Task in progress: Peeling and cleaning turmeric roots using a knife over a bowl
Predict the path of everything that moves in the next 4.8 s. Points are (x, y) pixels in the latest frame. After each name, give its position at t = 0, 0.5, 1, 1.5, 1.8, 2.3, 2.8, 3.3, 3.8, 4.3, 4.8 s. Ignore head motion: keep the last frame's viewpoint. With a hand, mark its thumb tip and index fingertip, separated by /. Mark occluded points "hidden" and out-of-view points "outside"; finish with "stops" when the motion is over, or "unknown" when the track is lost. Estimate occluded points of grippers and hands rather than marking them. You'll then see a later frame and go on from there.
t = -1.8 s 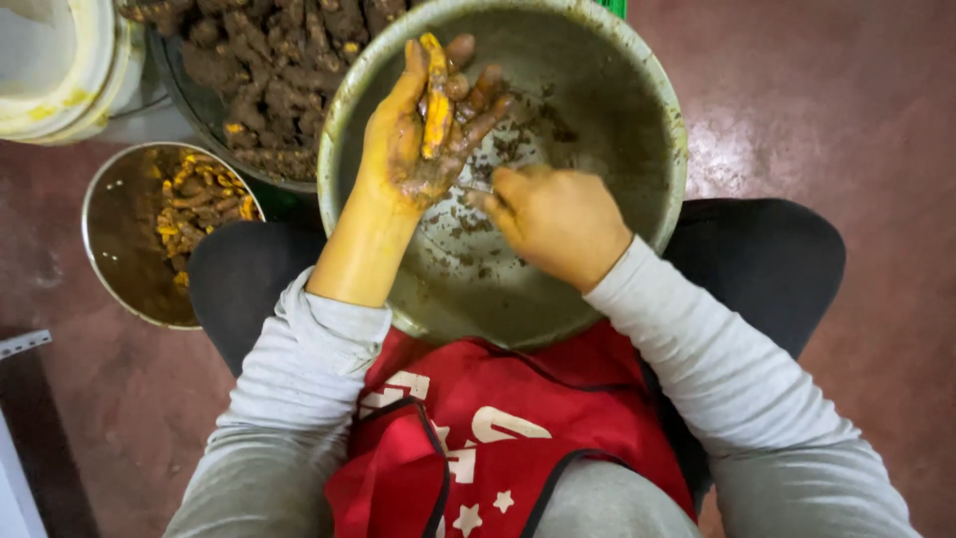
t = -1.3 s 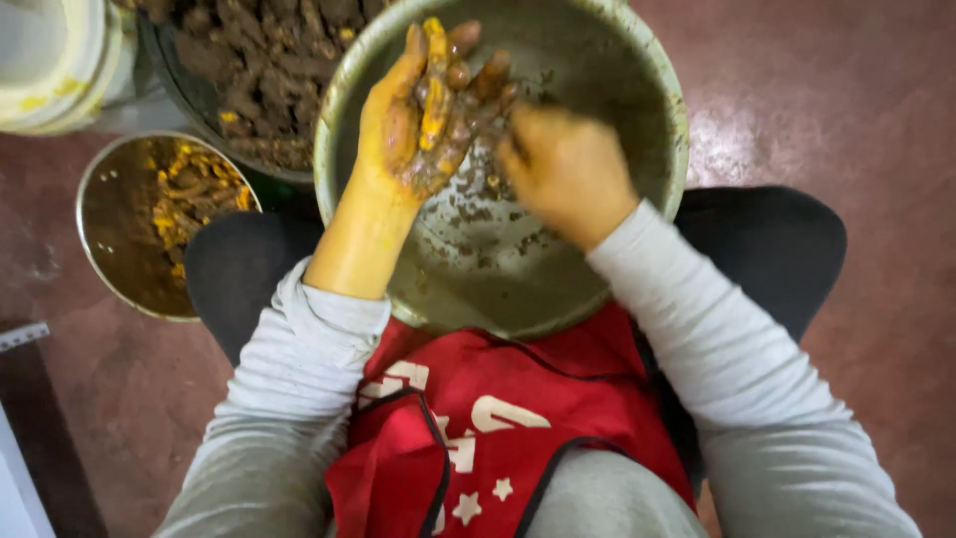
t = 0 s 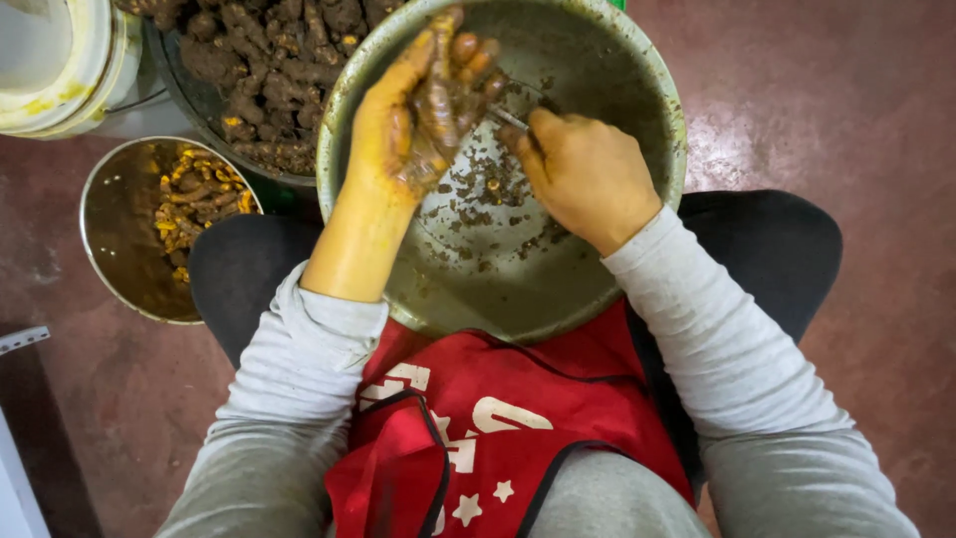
small metal knife: (505, 117) (498, 162) (484, 134) (484, 139) (473, 116) (509, 147) (506, 124) (491, 164) (502, 155) (489, 123) (469, 176)
long slender turmeric root: (439, 87) (443, 96) (434, 91) (423, 99) (430, 93) (436, 113) (446, 97) (424, 98) (434, 102) (443, 117) (438, 111)
left hand: (428, 40)/(459, 18) (440, 53)/(465, 39) (423, 46)/(455, 39) (423, 43)/(447, 36) (422, 48)/(446, 24) (451, 66)/(455, 32) (446, 60)/(459, 27) (411, 33)/(445, 25) (432, 51)/(443, 22) (445, 62)/(445, 27) (433, 68)/(441, 36)
right hand: (507, 136)/(547, 149) (521, 178)/(551, 173) (500, 156)/(531, 146) (502, 152)/(522, 158) (506, 130)/(535, 142) (511, 153)/(555, 165) (537, 135)/(558, 149) (502, 168)/(539, 184) (520, 166)/(551, 179) (521, 143)/(564, 159) (499, 193)/(540, 204)

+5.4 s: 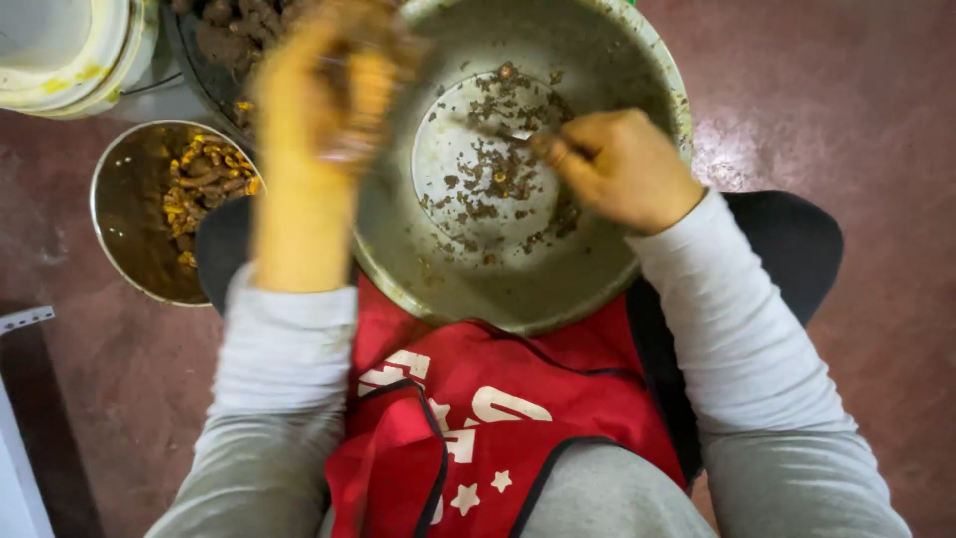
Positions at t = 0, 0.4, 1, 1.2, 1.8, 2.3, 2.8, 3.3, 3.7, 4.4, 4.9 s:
small metal knife: (511, 138) (544, 175) (565, 121) (573, 106) (537, 84) (545, 111) (535, 126) (544, 111) (542, 131) (546, 122) (542, 137)
small turmeric nub: (499, 176) (499, 176) (507, 165) (509, 161) (527, 115) (522, 115) (530, 109) (532, 117) (533, 114) (532, 133) (530, 117)
left hand: (349, 19)/(361, 20) (198, 180)/(191, 184) (503, 203)/(496, 181) (467, 188)/(497, 176) (518, 117)/(526, 97) (511, 115)/(529, 96) (519, 123)/(537, 91) (517, 118)/(536, 87) (525, 124)/(535, 99) stops
right hand: (535, 150)/(574, 174) (557, 190)/(581, 184) (587, 152)/(611, 145) (602, 144)/(608, 131) (525, 152)/(572, 102) (519, 141)/(572, 122) (537, 149)/(564, 129) (527, 143)/(568, 115) (521, 155)/(560, 126) (499, 180)/(567, 130) (521, 157)/(559, 128)

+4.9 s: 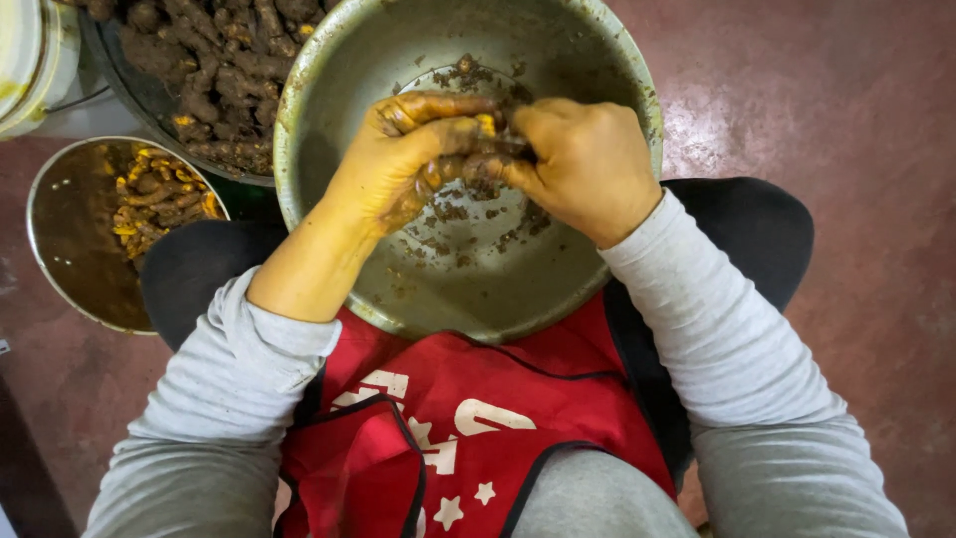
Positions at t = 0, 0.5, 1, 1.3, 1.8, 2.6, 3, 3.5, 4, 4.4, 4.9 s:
small metal knife: (503, 145) (509, 138) (511, 136) (514, 133) (496, 147) (501, 144) (515, 128) (503, 132) (508, 109) (493, 111) (497, 139)
small turmeric nub: (487, 129) (487, 141) (489, 138) (488, 134) (490, 132) (497, 133) (497, 139) (496, 153) (481, 131) (483, 132) (488, 124)
left hand: (477, 134)/(492, 103) (477, 143)/(486, 115) (479, 136)/(483, 111) (476, 135)/(481, 107) (475, 134)/(477, 111) (482, 140)/(484, 116) (476, 140)/(482, 112) (483, 149)/(490, 126) (468, 126)/(462, 100) (469, 128)/(479, 94) (474, 142)/(487, 104)
right hand: (483, 167)/(521, 134) (468, 178)/(532, 142) (467, 173)/(526, 140) (466, 172)/(529, 136) (476, 168)/(513, 140) (471, 176)/(527, 147) (479, 164)/(527, 126) (470, 190)/(539, 148) (492, 153)/(531, 120) (474, 157)/(529, 123) (486, 162)/(521, 143)

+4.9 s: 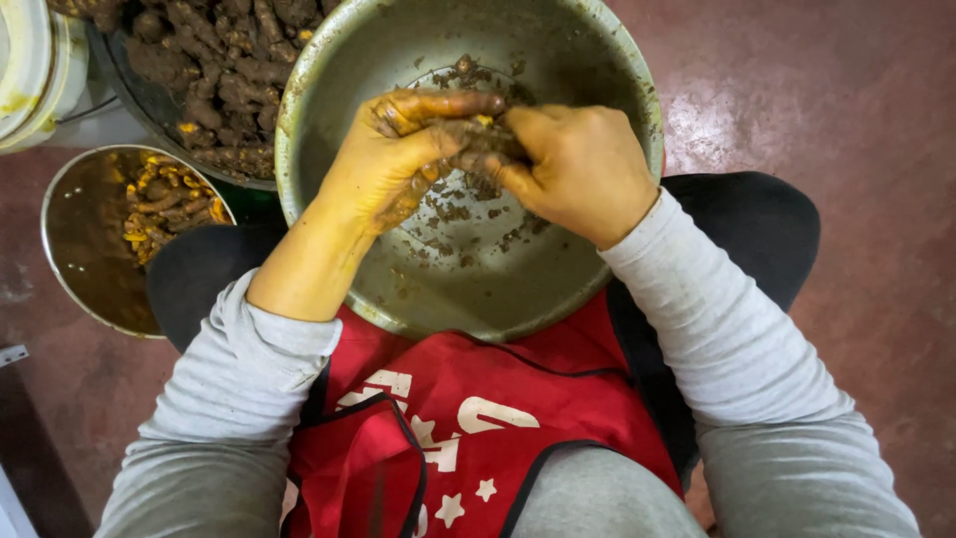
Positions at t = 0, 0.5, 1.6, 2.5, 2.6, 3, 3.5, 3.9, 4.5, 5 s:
small metal knife: (493, 138) (506, 130) (495, 138) (493, 107) (493, 105) (501, 126) (500, 115) (491, 120) (500, 101) (498, 119)
left hand: (469, 141)/(481, 103) (467, 133)/(479, 101) (468, 141)/(480, 101) (463, 121)/(467, 93) (463, 122)/(467, 93) (472, 134)/(480, 102) (472, 129)/(475, 98) (478, 121)/(476, 95) (477, 122)/(469, 90) (472, 107)/(470, 81)
right hand: (482, 161)/(517, 141) (477, 158)/(519, 133) (484, 159)/(517, 139) (462, 154)/(525, 118) (481, 150)/(526, 111) (467, 160)/(527, 138) (482, 149)/(524, 126) (486, 147)/(511, 125) (488, 159)/(514, 113) (489, 141)/(509, 145)

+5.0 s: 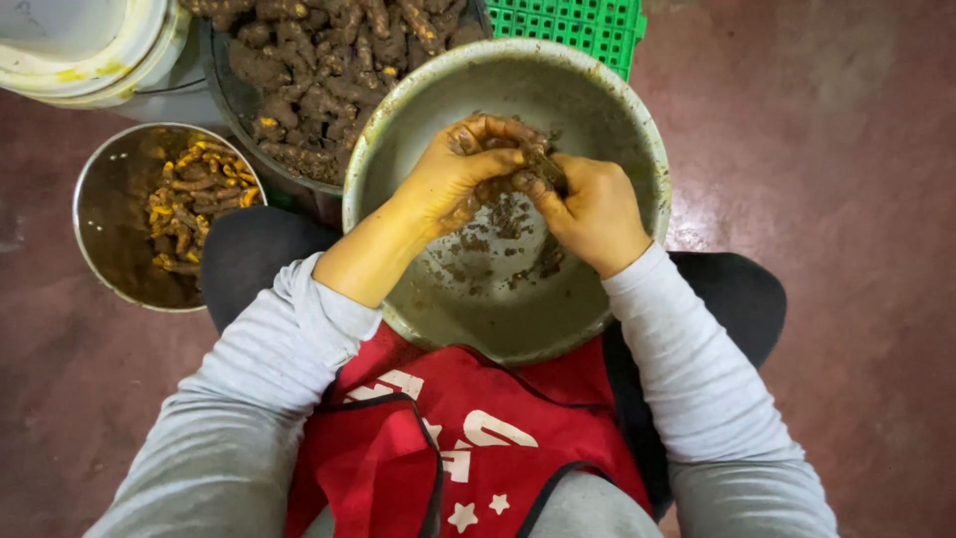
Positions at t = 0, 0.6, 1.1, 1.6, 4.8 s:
left hand: (531, 153)/(531, 133) (529, 161)/(524, 138) (534, 159)/(528, 135) (521, 146)/(509, 123) (451, 267)/(434, 236)
right hand: (536, 184)/(551, 190) (529, 171)/(551, 179) (542, 180)/(556, 196) (527, 200)/(545, 202) (735, 113)/(772, 94)

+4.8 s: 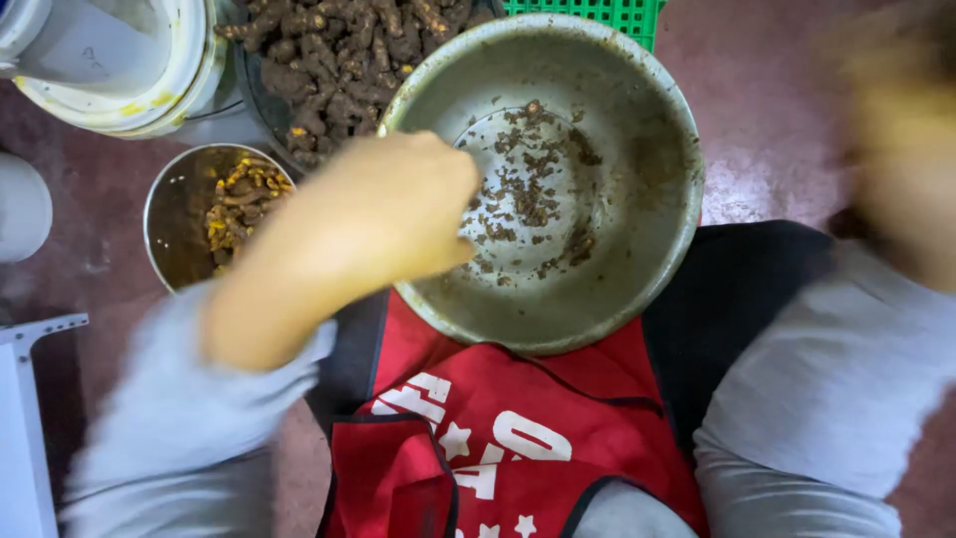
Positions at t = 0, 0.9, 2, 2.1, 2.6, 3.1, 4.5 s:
small metal knife: hidden (601, 145) (565, 139) (558, 138) (556, 132) (549, 121) (508, 166)
knobby branched turmeric root: hidden (397, 36) (519, 137) (527, 144) (513, 126) (511, 126) (489, 121)
left hand: (465, 257)/(448, 228) (429, 14)/outside (499, 90)/(518, 93) (504, 98)/(525, 107) (473, 65)/(531, 79) (449, 62)/(533, 74) (402, 63)/(508, 58)
right hand: (765, 66)/(806, 39) (592, 174)/(629, 151) (531, 175)/(546, 154) (517, 178)/(531, 151) (557, 161)/(575, 157) (548, 154)/(567, 148) (509, 195)/(529, 186)

